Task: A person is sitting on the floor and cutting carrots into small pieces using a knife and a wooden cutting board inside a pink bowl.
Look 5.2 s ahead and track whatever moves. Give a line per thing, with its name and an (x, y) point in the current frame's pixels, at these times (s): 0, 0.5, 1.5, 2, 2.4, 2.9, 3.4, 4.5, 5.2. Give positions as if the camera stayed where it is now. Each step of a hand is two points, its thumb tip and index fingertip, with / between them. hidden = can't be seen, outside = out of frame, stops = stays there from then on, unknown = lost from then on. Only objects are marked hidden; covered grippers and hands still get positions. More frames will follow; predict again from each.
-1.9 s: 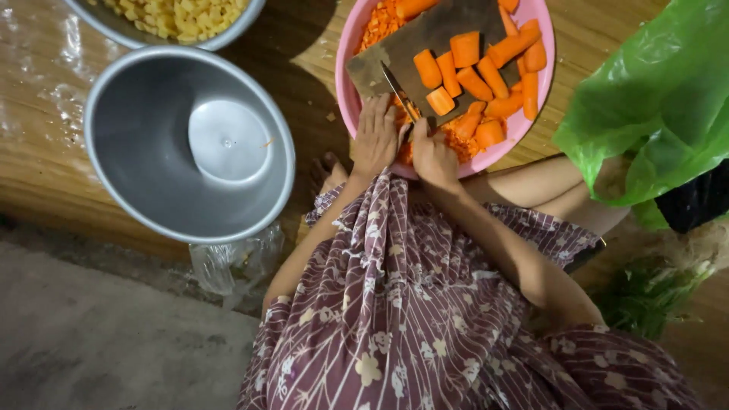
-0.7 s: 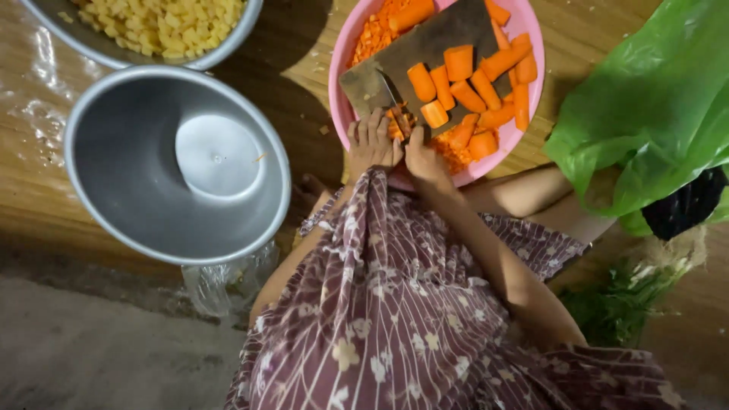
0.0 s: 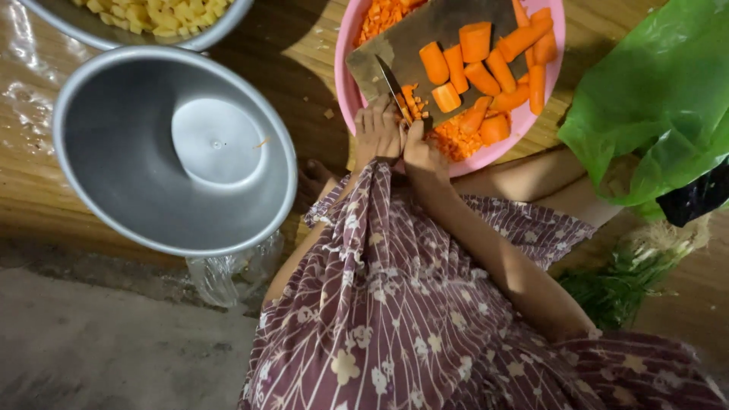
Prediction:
black-handled kitchen knife: (398, 92) (400, 94) (414, 101) (397, 95) (390, 95) (396, 91) (389, 100) (416, 88) (389, 93)
bunch of thin carrot strips: (407, 106) (406, 113) (403, 113) (399, 109) (395, 108) (396, 111) stops
left hand: (401, 119)/(392, 105) (408, 151)/(388, 106) (402, 137)/(386, 107) (399, 131)/(381, 110) (391, 126)/(386, 120) (394, 129)/(386, 124) (395, 131)/(383, 123) (397, 129)/(390, 119) (394, 131)/(386, 123)
right hand: (404, 148)/(419, 126) (413, 141)/(418, 128) (424, 144)/(435, 125) (407, 148)/(421, 124) (408, 141)/(408, 127) (414, 134)/(420, 114) (404, 146)/(409, 130) (424, 132)/(426, 127) (399, 141)/(406, 123)

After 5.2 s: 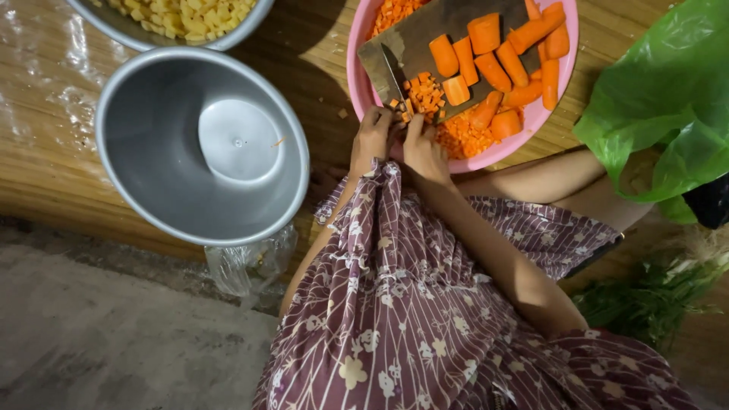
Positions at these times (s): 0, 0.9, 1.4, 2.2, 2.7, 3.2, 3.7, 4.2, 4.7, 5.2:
black-handled kitchen knife: (401, 88) (437, 115) (457, 114) (420, 98) (410, 85) (406, 84) (392, 86) (404, 89) (447, 87) (496, 98)
bunch of thin carrot strips: (406, 109) (444, 94) (446, 126) (409, 100) (409, 103) (407, 106) (407, 104) (405, 106) (425, 87) (445, 104)
left hand: (405, 126)/(397, 118) (460, 148)/(466, 130) (448, 129)/(444, 122) (405, 111)/(403, 109) (406, 115)/(398, 113) (402, 118)/(392, 120) (400, 118)/(390, 116) (404, 114)/(395, 112) (430, 103)/(392, 58) (455, 117)/(441, 88)
right hand: (411, 136)/(419, 117) (458, 155)/(472, 141) (470, 153)/(479, 139) (427, 136)/(435, 120) (422, 132)/(427, 112) (419, 129)/(425, 107) (410, 133)/(415, 106) (411, 125)/(423, 107) (454, 132)/(459, 126) (485, 140)/(494, 128)

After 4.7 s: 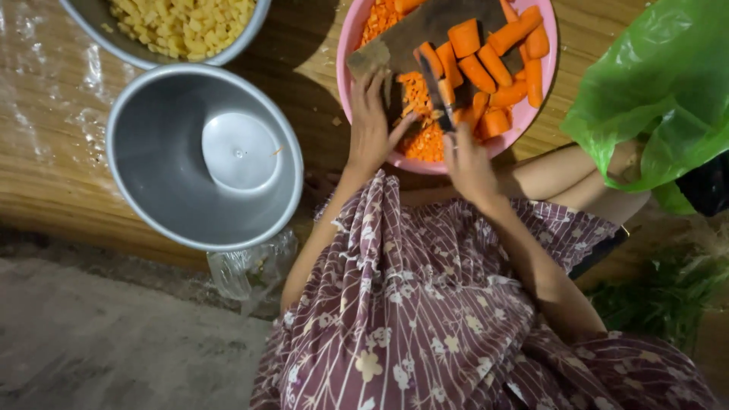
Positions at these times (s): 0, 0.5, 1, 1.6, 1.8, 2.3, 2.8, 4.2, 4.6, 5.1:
black-handled kitchen knife: (437, 96) (485, 104) (504, 106) (499, 106) (496, 105) (496, 104) (492, 106) (491, 101) (450, 101) (453, 110)
bunch of thin carrot strips: (415, 97) (436, 112) hidden hidden hidden hidden hidden hidden hidden hidden
short cut carrot piece: (447, 92) (447, 92) (447, 92) (448, 117) (427, 87) (427, 92) (419, 70) (430, 120) (417, 111) (416, 110)
left hand: (420, 112)/(381, 70) (447, 124)/(432, 97) (449, 157)/(452, 140) (440, 123)/(437, 111) (424, 96)/(414, 90) (418, 101)/(420, 92) (413, 70)/(413, 67) (429, 124)/(432, 113) (412, 117)/(409, 109) (413, 119)/(408, 112)
right hand: (447, 138)/(452, 133) (477, 145)/(486, 133) (493, 145)/(503, 136) (490, 146)/(498, 136) (489, 145)/(498, 135) (486, 144)/(496, 135) (488, 147)/(495, 139) (484, 139)/(492, 134) (457, 143)/(457, 113) (449, 130)/(470, 147)

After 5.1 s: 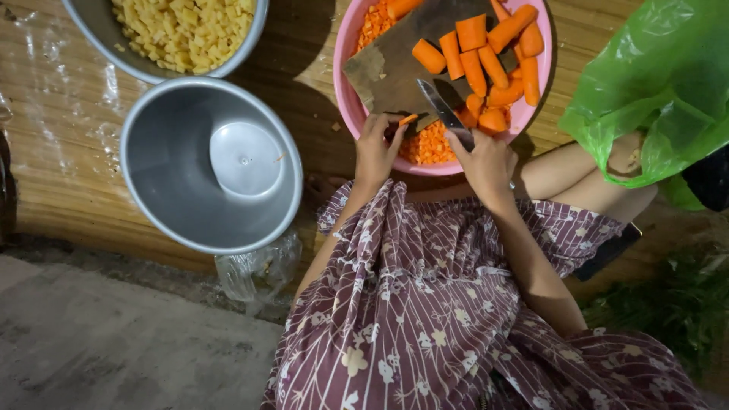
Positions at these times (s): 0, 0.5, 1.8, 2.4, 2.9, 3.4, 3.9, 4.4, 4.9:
black-handled kitchen knife: (447, 116) (428, 115) (416, 117) (404, 122) (405, 118) (404, 111) (400, 113) (420, 107) (457, 103)
short cut carrot piece: (408, 118) (408, 109) (402, 109) (402, 110) (402, 110) (401, 109) (404, 105) (405, 97) (409, 89)
left hand: (406, 127)/(400, 121) (405, 122)/(400, 114) (403, 121)/(399, 126) (401, 126)/(396, 126) (400, 124)/(393, 130) (397, 122)/(393, 127) (398, 124)/(395, 126) (405, 115)/(399, 110) (429, 96)/(390, 76)
right hand: (443, 136)/(465, 152) (440, 153)/(440, 135) (439, 161)/(439, 139) (432, 167)/(429, 142) (423, 161)/(424, 134) (420, 155)/(423, 130) (420, 155)/(422, 127) (427, 144)/(435, 123) (456, 150)/(468, 131)

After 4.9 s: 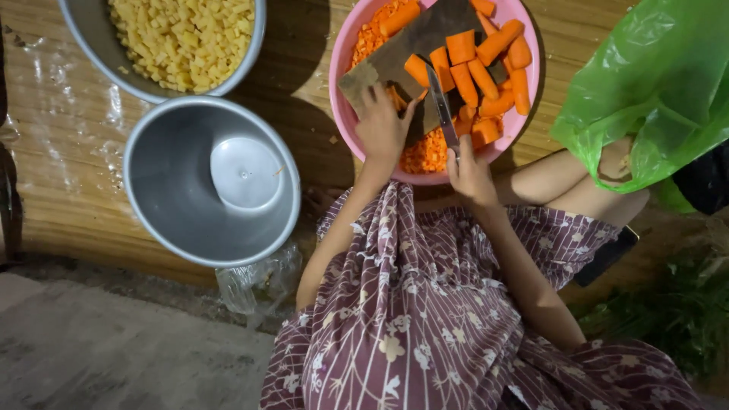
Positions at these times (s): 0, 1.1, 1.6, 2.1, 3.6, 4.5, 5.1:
black-handled kitchen knife: (443, 110) (455, 110) (454, 111) (434, 121) (413, 111) (412, 122) (410, 125)
short cut carrot piece: (398, 98) (407, 100) (401, 103) (402, 118) (399, 120) stops
left hand: (416, 104)/(379, 87) (425, 100)/(411, 101) (412, 111)/(392, 102) (403, 129)/(396, 115) (397, 133)/(391, 111) (395, 129)/(397, 117) (395, 133)/(393, 128)
right hand: (445, 155)/(455, 137) (461, 150)/(470, 134) (454, 151)/(464, 137) (440, 159)/(447, 146) (412, 152)/(423, 134) (421, 166)/(427, 147) (428, 170)/(427, 148)

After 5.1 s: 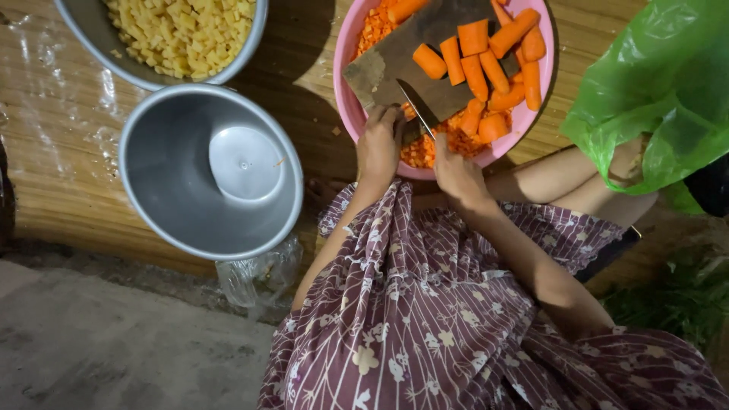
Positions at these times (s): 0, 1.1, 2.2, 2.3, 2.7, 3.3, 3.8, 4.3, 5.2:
black-handled kitchen knife: (420, 114) (410, 102) (410, 100) (413, 104) (408, 111) (409, 104) (403, 108) (399, 96) (399, 107)
right hand: (437, 162)/(437, 139) (430, 145)/(432, 135) (422, 142)/(431, 124) (424, 146)/(433, 127) (422, 154)/(432, 134) (430, 157)/(431, 128) (424, 131)/(426, 148) (420, 149)/(420, 120) (426, 167)/(423, 138)

